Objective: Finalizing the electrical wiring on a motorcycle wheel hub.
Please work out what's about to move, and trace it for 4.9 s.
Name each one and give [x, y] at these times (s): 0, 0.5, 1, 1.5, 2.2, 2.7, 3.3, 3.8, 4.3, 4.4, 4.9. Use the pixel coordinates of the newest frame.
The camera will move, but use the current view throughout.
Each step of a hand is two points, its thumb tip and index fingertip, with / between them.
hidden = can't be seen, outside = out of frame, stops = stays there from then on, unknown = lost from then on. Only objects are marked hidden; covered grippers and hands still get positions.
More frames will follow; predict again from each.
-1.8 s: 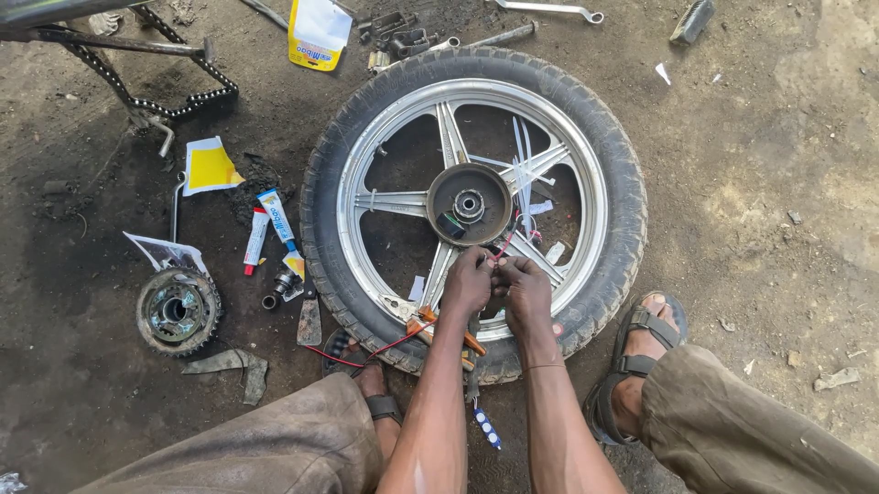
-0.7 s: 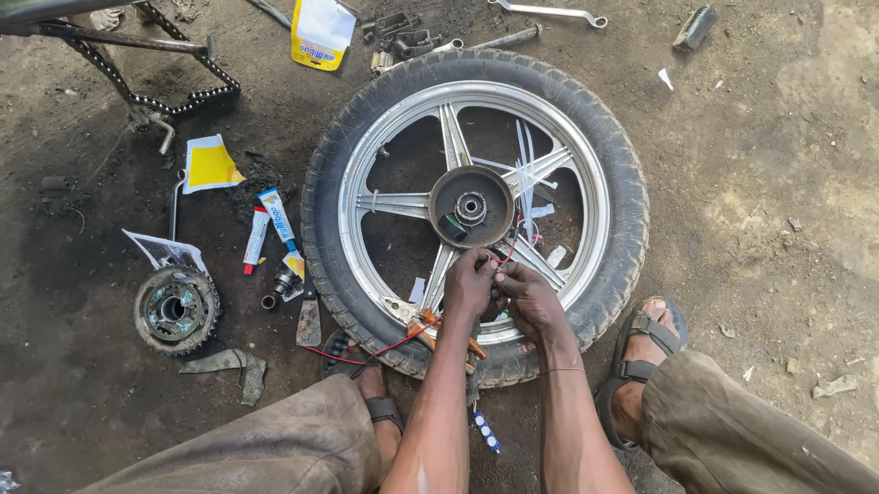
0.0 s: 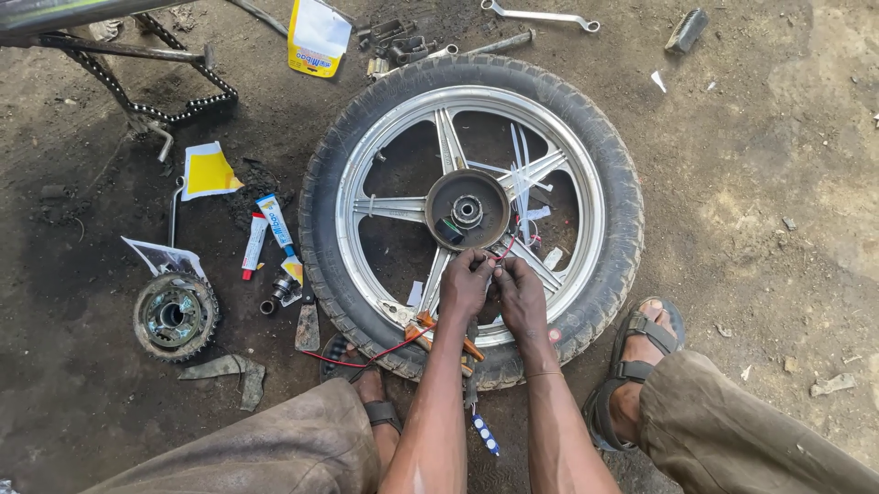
black electrical tape roll with green core: [448, 231] [448, 231] [448, 231] [448, 231] [448, 231] [448, 227] [521, 203] [491, 237] [507, 271] stops
red and black electrical wire: [497, 261] [501, 262] [501, 272] [497, 267] [485, 286] [477, 272] [495, 247] [481, 256] stops
left hand: [490, 264]/[494, 261] [496, 264]/[499, 262] [498, 273]/[501, 271] [493, 269]/[497, 268] [492, 286]/[494, 280] [476, 277]/[477, 281] [473, 234]/[476, 226] [513, 254]/[493, 199] [538, 280]/[523, 255] [541, 285]/[525, 265] [537, 294]/[520, 267]
right hand: [496, 271]/[492, 275] [505, 266]/[498, 277] [522, 264]/[507, 276] [499, 268]/[494, 272] [469, 240]/[474, 225] [459, 245]/[454, 236] [527, 190]/[532, 206] [512, 227]/[518, 219] [510, 269]/[532, 274] [518, 273]/[532, 279] [528, 275]/[528, 274]

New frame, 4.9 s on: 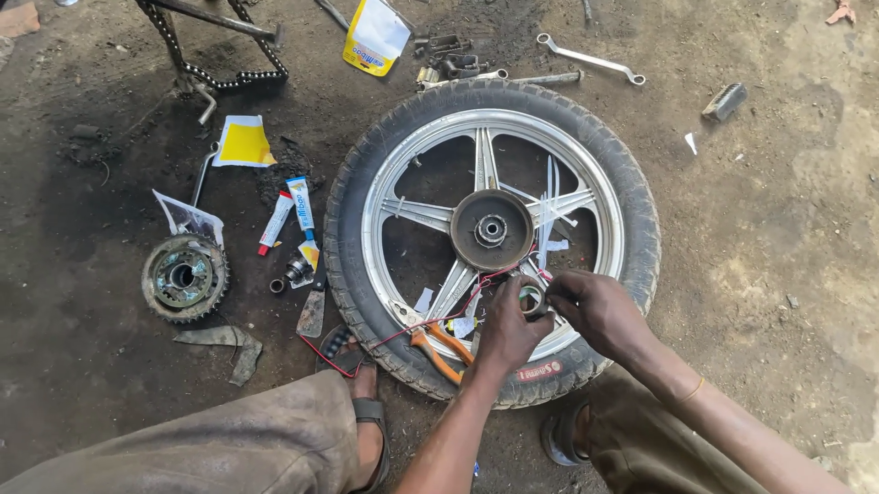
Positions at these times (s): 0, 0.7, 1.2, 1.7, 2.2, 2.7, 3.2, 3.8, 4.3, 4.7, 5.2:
black electrical tape roll with green core: [530, 299] [540, 330] [502, 296] [494, 284] [518, 302] [504, 303] [448, 252] [473, 216] stops
strip of black electrical tape: hidden hidden [530, 317] [526, 306] [525, 325] [517, 322] [526, 308] [536, 291] [526, 296] [511, 308] [507, 294]
left hand: [552, 320]/[540, 291] [556, 342]/[554, 318] [497, 288]/[498, 282] [504, 279]/[504, 266] [510, 301]/[524, 289] [514, 297]/[517, 316] [447, 255]/[440, 260] [513, 292]/[512, 286] [515, 303]/[514, 303] [507, 315]/[504, 306] [491, 292]/[486, 286]
right hand: [549, 300]/[547, 299] [566, 337]/[567, 347] [544, 336]/[542, 331] [560, 329]/[547, 294] [525, 324]/[523, 324] [516, 324]/[512, 333] [501, 353]/[511, 367] [560, 279]/[543, 301] [575, 285]/[548, 280] [509, 311]/[510, 311] [510, 293]/[508, 291]

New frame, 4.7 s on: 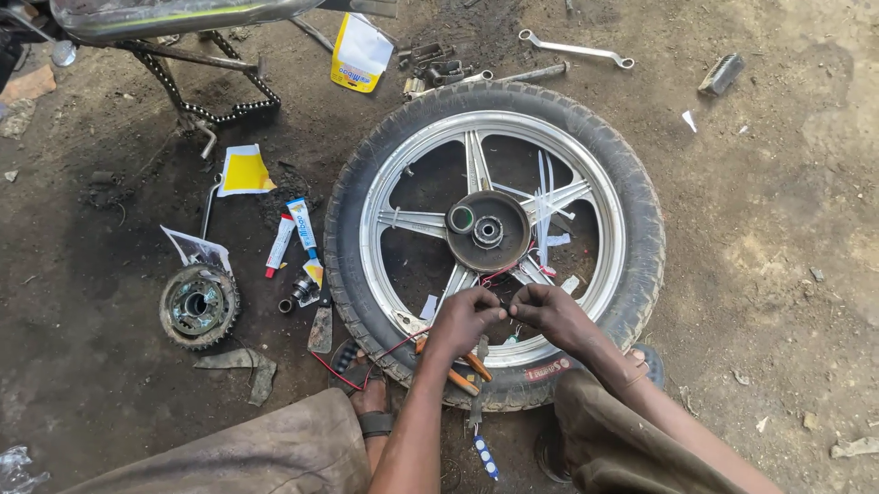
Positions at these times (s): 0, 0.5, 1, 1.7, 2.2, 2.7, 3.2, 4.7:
red and black electrical wire: [500, 273] [500, 285] [498, 286] [502, 289] [503, 287] [508, 286] [511, 288] [519, 294]
left hand: [502, 315]/[499, 306] [487, 292]/[482, 287] [499, 294]/[497, 292] [494, 295]/[496, 295] [500, 294]/[504, 294] [504, 290]/[504, 291] [507, 294]/[508, 292] [519, 302]/[515, 297]
right hand: [505, 311]/[507, 310] [507, 292]/[506, 290] [496, 294]/[494, 289] [503, 295]/[501, 291] [503, 293]/[503, 291] [505, 292]/[508, 297] [516, 294]/[518, 296] [509, 302]/[515, 306]

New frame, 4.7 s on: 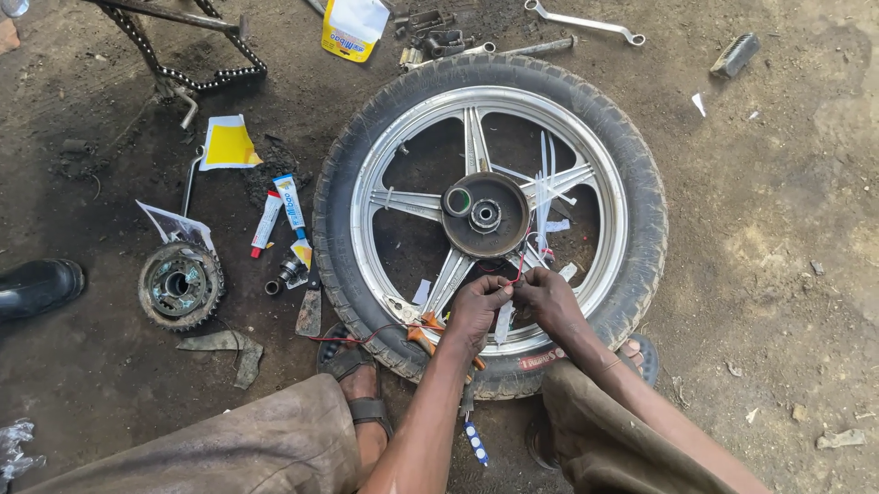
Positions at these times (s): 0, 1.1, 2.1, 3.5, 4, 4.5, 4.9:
right hand: [506, 290]/[512, 293] [514, 294]/[514, 297] [510, 290]/[510, 297] [521, 281]/[517, 295] [512, 292]/[516, 292] [519, 300]/[522, 302] [528, 299]/[523, 297]

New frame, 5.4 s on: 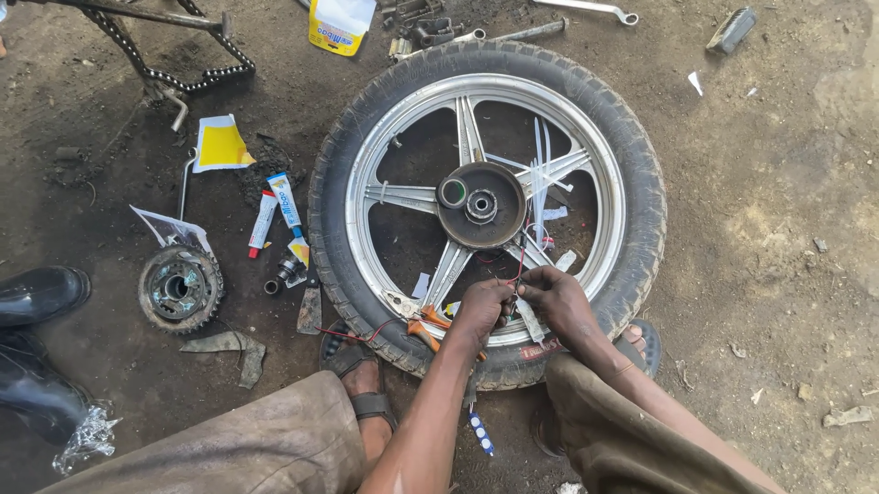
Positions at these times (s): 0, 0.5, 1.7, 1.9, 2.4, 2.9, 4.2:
red and black electrical wire: [516, 283] [512, 280] [513, 279] [516, 274] [488, 237] [518, 269] [505, 273]
left hand: [513, 290]/[518, 292] [509, 284]/[513, 290] [515, 279]/[514, 284] [516, 281]/[515, 283] [504, 280]/[504, 278] [520, 276]/[512, 275] [520, 277]/[514, 281]
right hand: [515, 292]/[520, 284] [508, 288]/[512, 282] [518, 288]/[517, 294] [521, 289]/[521, 293] [476, 264]/[463, 251] [606, 265]/[632, 282] [672, 295]/[674, 301]

